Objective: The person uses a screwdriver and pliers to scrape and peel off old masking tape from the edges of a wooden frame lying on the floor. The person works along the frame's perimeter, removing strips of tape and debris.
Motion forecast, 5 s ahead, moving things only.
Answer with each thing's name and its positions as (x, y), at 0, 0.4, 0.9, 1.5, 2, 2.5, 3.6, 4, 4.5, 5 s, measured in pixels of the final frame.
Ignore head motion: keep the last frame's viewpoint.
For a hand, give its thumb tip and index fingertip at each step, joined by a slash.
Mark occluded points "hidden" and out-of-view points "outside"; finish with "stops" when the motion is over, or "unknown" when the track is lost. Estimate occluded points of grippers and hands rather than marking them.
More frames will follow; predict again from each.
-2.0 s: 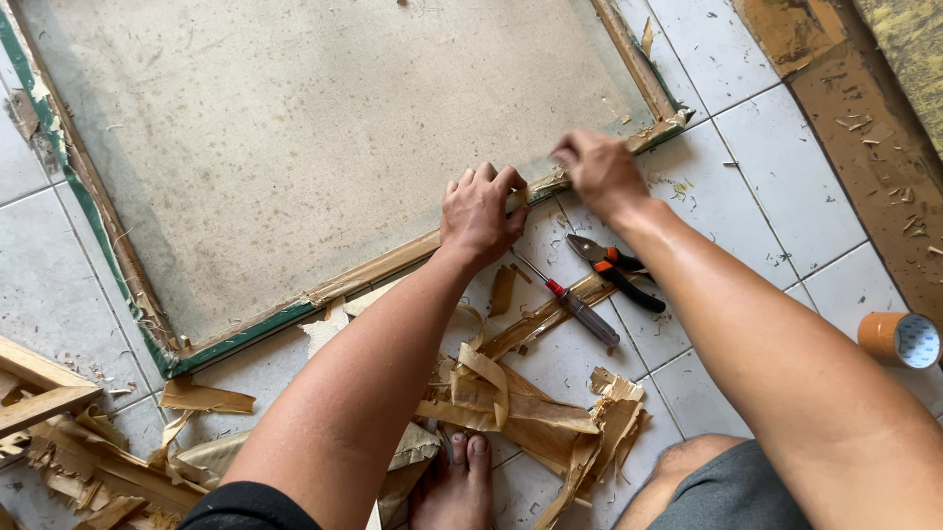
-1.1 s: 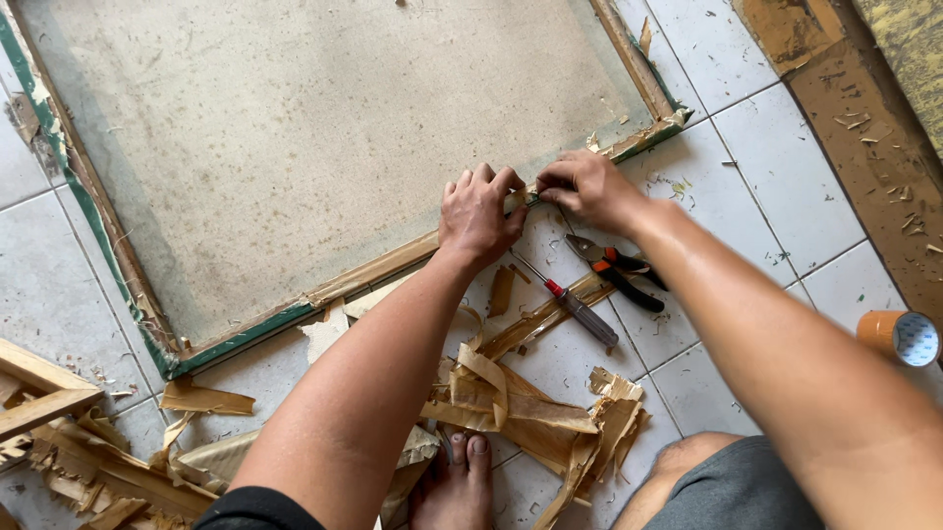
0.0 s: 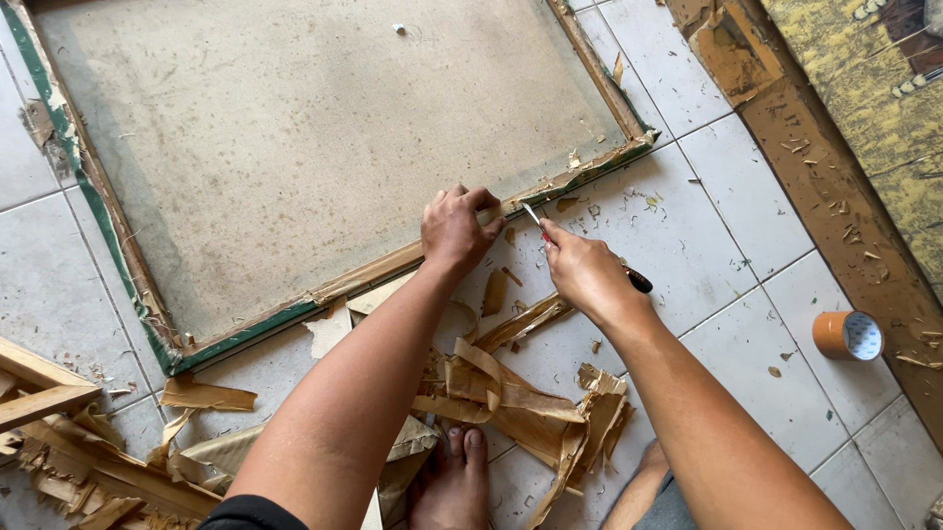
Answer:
red-collared screwdriver: (554, 243) (531, 240) (541, 232) (542, 246) (541, 235) (542, 233) (522, 233) (520, 228) (526, 231) (550, 259)
left hand: (501, 222)/(494, 208) (495, 220)/(487, 209) (497, 217)/(488, 204) (503, 221)/(493, 210) (505, 222)/(492, 214) (504, 216)/(487, 204) (502, 213)/(487, 205) (499, 210)/(482, 203) (498, 211)/(480, 203) (474, 230)/(488, 192)
right hand: (551, 255)/(540, 231) (525, 243)/(515, 225) (530, 252)/(519, 224) (536, 259)/(532, 227) (534, 251)/(527, 226) (527, 248)/(529, 224) (508, 231)/(515, 210) (518, 226)/(525, 205) (536, 224)/(513, 216) (562, 282)/(560, 267)

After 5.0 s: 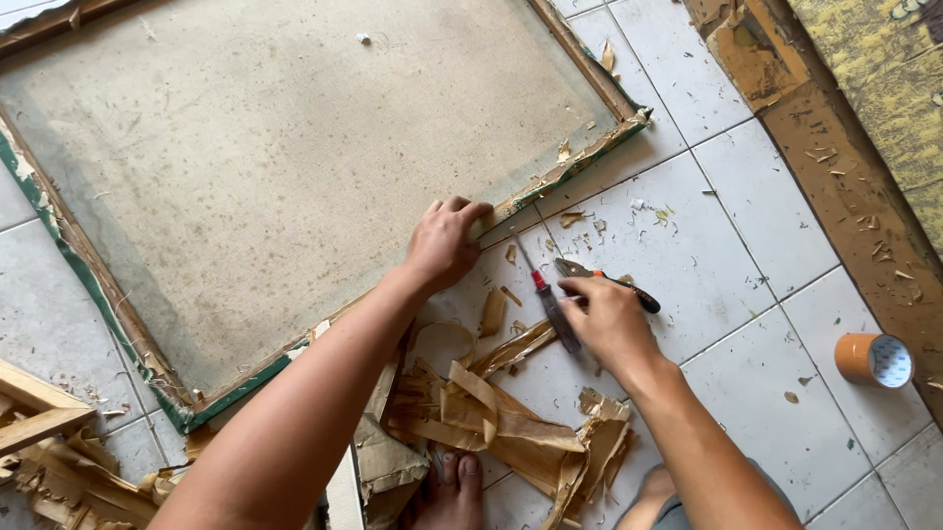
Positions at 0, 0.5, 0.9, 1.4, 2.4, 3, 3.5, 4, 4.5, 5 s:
red-collared screwdriver: (545, 293) (533, 321) (533, 321) (533, 321) (533, 321) (533, 321) (533, 321) (533, 321) (533, 321) (565, 295)
black and orange pliers: (604, 284) (592, 270) (571, 247) (562, 277) (566, 335) stops
green-edged wooden canvas frame: (304, 115) (318, 131) stops
left hand: (473, 249)/(487, 210) (460, 271)/(475, 239) (461, 272)/(475, 238) (463, 270)/(478, 236) (473, 267)/(481, 237) (474, 270)/(481, 245) (474, 269)/(481, 246) (476, 270)/(480, 245) (480, 265)/(483, 239) (495, 245)/(486, 232)
right hand: (564, 304)/(562, 287) (598, 283)/(599, 295) (569, 260)/(579, 253) (546, 247)/(554, 278) (534, 226)/(534, 216) (513, 234)/(511, 220) (518, 227)/(515, 221) (523, 238)/(519, 226) (542, 275)/(544, 270) (566, 300)/(568, 285)

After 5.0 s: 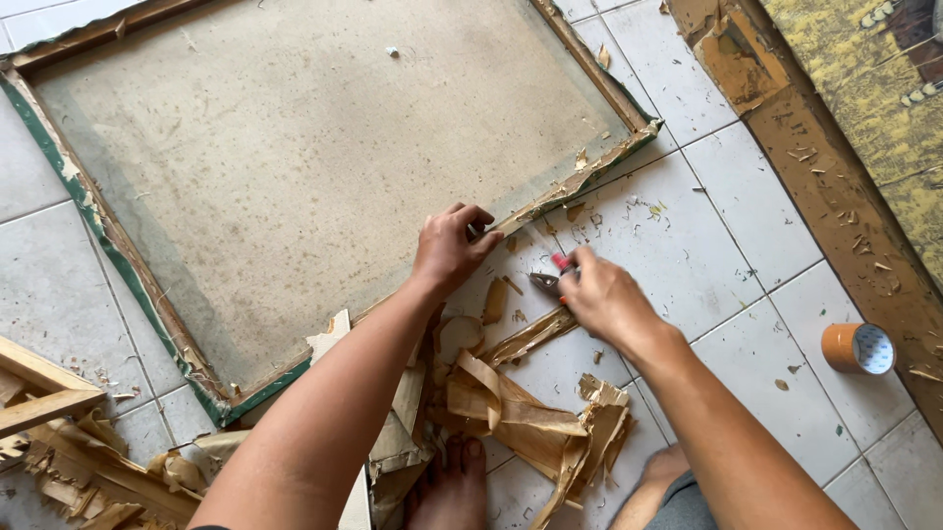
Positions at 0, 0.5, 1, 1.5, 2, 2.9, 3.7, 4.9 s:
red-collared screwdriver: (567, 271) (553, 259) (547, 266) (548, 265) (550, 266) (533, 258) (526, 261) (530, 320)
black and orange pliers: (567, 293) (567, 293) (567, 293) (567, 293) (567, 293) (567, 293) (567, 293) (587, 243)
green-edged wooden canvas frame: (332, 127) (325, 127) (324, 127) (323, 127) (324, 129) (321, 129) (297, 132) (305, 131)
right hand: (566, 285)/(567, 273) (556, 283)/(549, 252) (548, 289)/(541, 254) (547, 287)/(540, 252) (553, 274)/(545, 256) (530, 264)/(520, 247) (526, 249)/(525, 234) (577, 259)/(594, 271)

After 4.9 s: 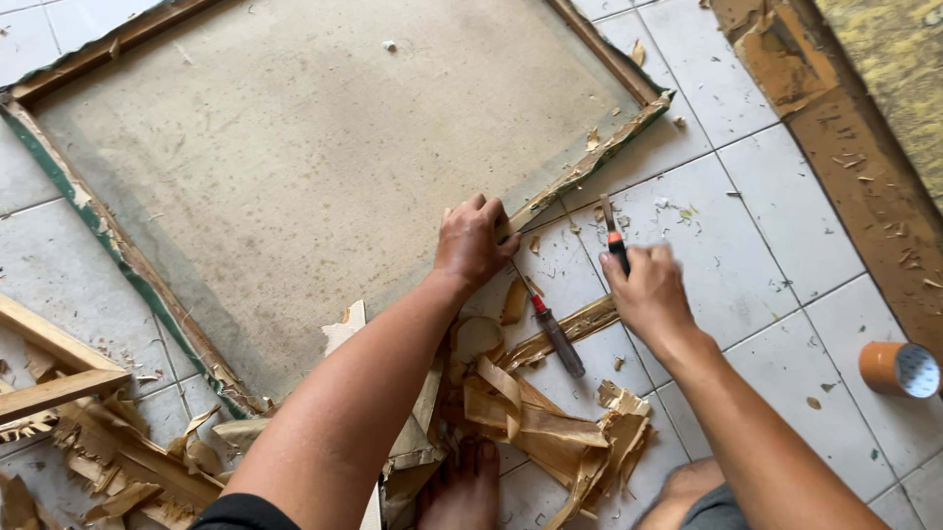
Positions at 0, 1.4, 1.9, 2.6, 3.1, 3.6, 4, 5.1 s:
red-collared screwdriver: (547, 319) (547, 319) (547, 319) (547, 319) (547, 319) (620, 287) (604, 283) (613, 282)
black and orange pliers: (617, 247) (634, 323) (629, 330) stops
green-edged wooden canvas frame: (333, 124) (428, 105) (440, 100) (441, 98) (437, 95) stops
left hand: (517, 241)/(499, 228) (563, 247)/(557, 223) (537, 256)/(529, 237) (533, 257)/(526, 238) (544, 253)/(531, 231) (548, 248)/(545, 228) (541, 252)/(562, 215) (544, 254)/(547, 225)
right hand: (603, 263)/(620, 276) (608, 312)/(631, 329) (609, 220)/(609, 208) (579, 222)/(581, 215) (531, 340)/(569, 317) (624, 289)/(620, 284) (611, 291)/(604, 258) (612, 288)/(604, 261)

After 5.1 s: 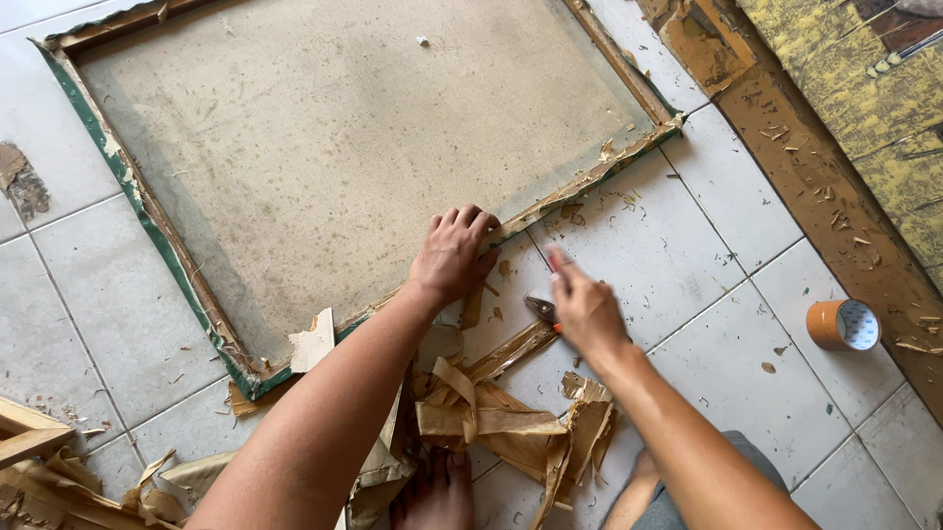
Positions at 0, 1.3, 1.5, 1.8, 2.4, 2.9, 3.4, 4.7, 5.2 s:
red-collared screwdriver: (561, 277) (559, 272) (559, 266) (559, 262) (554, 257) (550, 266) (519, 274) (549, 273) (545, 275)
left hand: (494, 255)/(493, 226) (492, 253)/(498, 214) (502, 253)/(500, 224) (509, 245)/(499, 228) (511, 247)/(500, 232) (510, 245)/(496, 229) (506, 246)/(493, 231) (475, 263)/(462, 251) (475, 263)/(464, 248)
right hand: (560, 283)/(550, 257) (561, 260)/(563, 256) (555, 268)/(558, 246) (562, 258)/(559, 238) (552, 253)/(550, 235) (542, 254)/(547, 241) (526, 252)/(522, 245) (557, 293)/(545, 257) (547, 295)/(537, 254)

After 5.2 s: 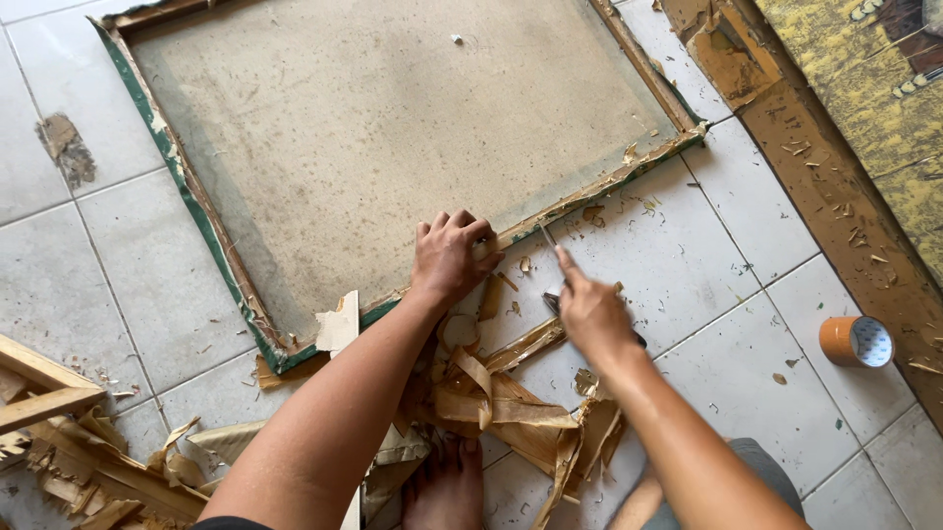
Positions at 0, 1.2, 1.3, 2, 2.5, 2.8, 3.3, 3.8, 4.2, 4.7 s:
red-collared screwdriver: (569, 271) (561, 266) (559, 266) (522, 274) (542, 274) (542, 273) (549, 270) (526, 273) (546, 265) (556, 262)
green-edged wooden canvas frame: (399, 103) (395, 101) (394, 101) (385, 100) (386, 101) (381, 102) (385, 100) (376, 100) (378, 99) (391, 95)
left hand: (497, 257)/(488, 242) (513, 250)/(507, 229) (514, 249)/(507, 231) (512, 250)/(500, 238) (514, 247)/(502, 234) (513, 248)/(500, 234) (515, 246)/(503, 233) (511, 244)/(498, 230) (508, 244)/(499, 227) (475, 264)/(472, 247)
right hand: (568, 291)/(560, 251) (559, 276)/(558, 255) (560, 276)/(557, 255) (522, 256)/(538, 249) (536, 255)/(547, 241) (542, 248)/(537, 243) (539, 256)/(548, 240) (529, 240)/(539, 233) (559, 251)/(534, 233) (552, 277)/(552, 247)

